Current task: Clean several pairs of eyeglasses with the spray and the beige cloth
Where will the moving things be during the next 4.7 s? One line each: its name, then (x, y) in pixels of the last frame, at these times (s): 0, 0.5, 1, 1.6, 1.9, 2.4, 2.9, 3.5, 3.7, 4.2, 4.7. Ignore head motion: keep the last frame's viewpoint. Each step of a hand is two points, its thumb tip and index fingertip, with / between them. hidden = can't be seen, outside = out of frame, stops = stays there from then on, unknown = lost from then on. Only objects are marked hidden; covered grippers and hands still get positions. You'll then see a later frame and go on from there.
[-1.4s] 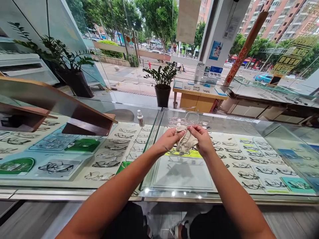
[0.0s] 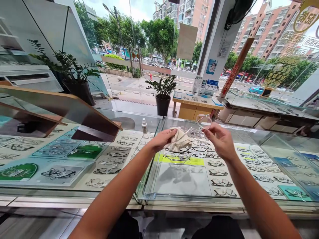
clear-framed eyeglasses: (198, 125) (187, 139) (187, 125) (188, 130) (189, 130) (188, 131) (188, 131) (188, 131) (188, 131) (188, 130) (191, 128)
beige cloth: (178, 141) (177, 153) (182, 140) (182, 145) (184, 143) (185, 143) (183, 143) (183, 143) (183, 144) (184, 142) (183, 138)
left hand: (178, 131)/(179, 138) (176, 139)/(176, 149) (179, 132)/(181, 142) (186, 136)/(184, 140) (189, 143)/(188, 139) (186, 135)/(184, 139) (188, 138)/(186, 137) (189, 138)/(185, 137) (185, 134)/(182, 139) (188, 138)/(185, 139) (183, 131)/(182, 138)
right hand: (204, 131)/(203, 134) (195, 147)/(199, 155) (190, 130)/(192, 134) (186, 135)/(186, 136) (189, 132)/(187, 135) (188, 132)/(186, 135) (187, 133)/(185, 135) (187, 133)/(185, 135) (188, 133)/(187, 136) (188, 133)/(186, 134) (191, 131)/(191, 133)

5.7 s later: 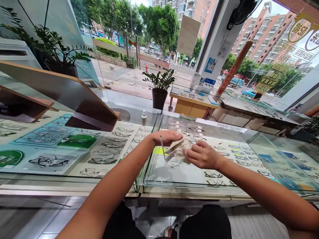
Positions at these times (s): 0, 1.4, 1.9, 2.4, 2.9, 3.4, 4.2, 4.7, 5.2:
clear-framed eyeglasses: (174, 153) (176, 143) (178, 143) (187, 135) (194, 126) (197, 127) (191, 122) (213, 89) (219, 95)
beige cloth: (178, 150) (185, 130) (185, 129) (178, 123) (162, 123) (172, 125) stops
left hand: (184, 136)/(177, 144) (187, 128)/(183, 133) (187, 130)/(183, 133) (177, 118)/(174, 124) (163, 125)/(158, 128) (187, 135)/(188, 131) (175, 118)/(176, 118) (188, 78)/(186, 75) (197, 90)/(196, 86)
right hand: (185, 157)/(184, 162) (183, 138)/(181, 140) (184, 137)/(181, 141) (190, 132)/(188, 135) (196, 127)/(194, 128) (202, 125)/(200, 124) (209, 123)/(205, 122) (236, 103)/(233, 99) (240, 103)/(241, 99)

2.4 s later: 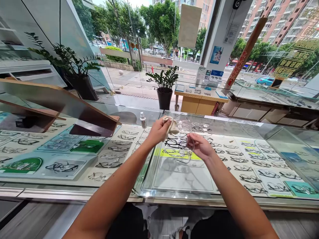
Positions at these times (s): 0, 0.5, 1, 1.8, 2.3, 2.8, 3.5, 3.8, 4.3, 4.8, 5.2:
clear-framed eyeglasses: (185, 138) (194, 127) (198, 128) (188, 124) (205, 79) (215, 87) (205, 90) (208, 89) (207, 89) (205, 89) (204, 89)
beige cloth: (171, 126) (158, 125) (161, 130) stops
left hand: (172, 119)/(172, 126) (162, 127)/(157, 130) (186, 138)/(187, 134) (166, 121)/(168, 121) (165, 67)/(161, 63) (181, 83)/(178, 77) (177, 83)/(175, 80) (178, 84)/(180, 79) (178, 84)/(182, 78) (177, 83)/(179, 78) (176, 84)/(178, 78)
right hand: (189, 135)/(188, 137) (197, 128)/(195, 129) (204, 124)/(202, 124) (210, 123)/(205, 122) (242, 95)/(238, 91) (249, 95)/(251, 88) (236, 92)/(235, 91) (236, 92)/(233, 91) (235, 93)/(233, 89) (237, 92)/(234, 89) (237, 91)/(233, 90)

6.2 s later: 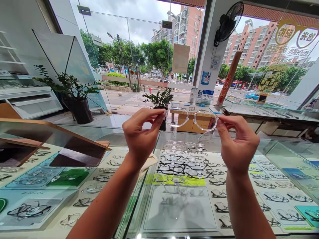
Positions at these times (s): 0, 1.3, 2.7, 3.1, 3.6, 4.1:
clear-framed eyeglasses: (191, 119) (189, 119) (189, 118) (187, 118) (184, 119) (180, 120)
right hand: (220, 121)/(217, 119) (216, 120)/(216, 117) (215, 119)/(211, 114) (213, 119)/(209, 115) (209, 119)/(206, 116) (201, 122)/(198, 119)

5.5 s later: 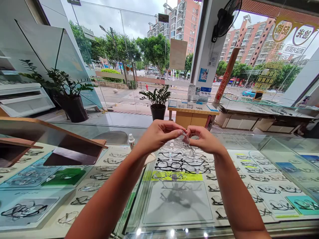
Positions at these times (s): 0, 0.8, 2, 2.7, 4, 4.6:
clear-framed eyeglasses: (186, 139) (181, 134) (196, 147) (188, 167) (189, 175) (189, 175)
dark thin-framed eyeglasses: hidden hidden hidden hidden (198, 170) (204, 155)
left hand: (185, 133)/(186, 133) (178, 121)/(178, 124) (218, 178)/(211, 176) (203, 172)/(202, 171) (199, 169)/(200, 169) (206, 156)/(201, 157)
right hand: (182, 142)/(189, 141) (179, 141)/(182, 139) (212, 176)/(212, 168) (224, 146)/(220, 150) (224, 146)/(219, 155) (224, 152)/(223, 147)

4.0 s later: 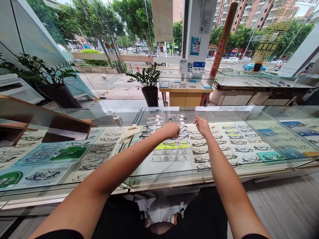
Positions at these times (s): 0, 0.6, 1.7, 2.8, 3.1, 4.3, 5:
dark thin-framed eyeglasses: (175, 137) (175, 123) (153, 122) (154, 118) (145, 118) (157, 121) (152, 119)
left hand: (176, 136)/(177, 136) (176, 123)/(174, 125) (151, 124)/(151, 127) (141, 117)/(142, 119) (143, 120)/(144, 120) (148, 124)/(149, 125) (137, 117)/(140, 116)
right hand: (197, 115)/(195, 124) (195, 120)/(197, 116) (151, 124)/(157, 122) (165, 118)/(171, 116) (150, 130)/(147, 125) (149, 129)/(148, 120) (153, 125)/(149, 121)

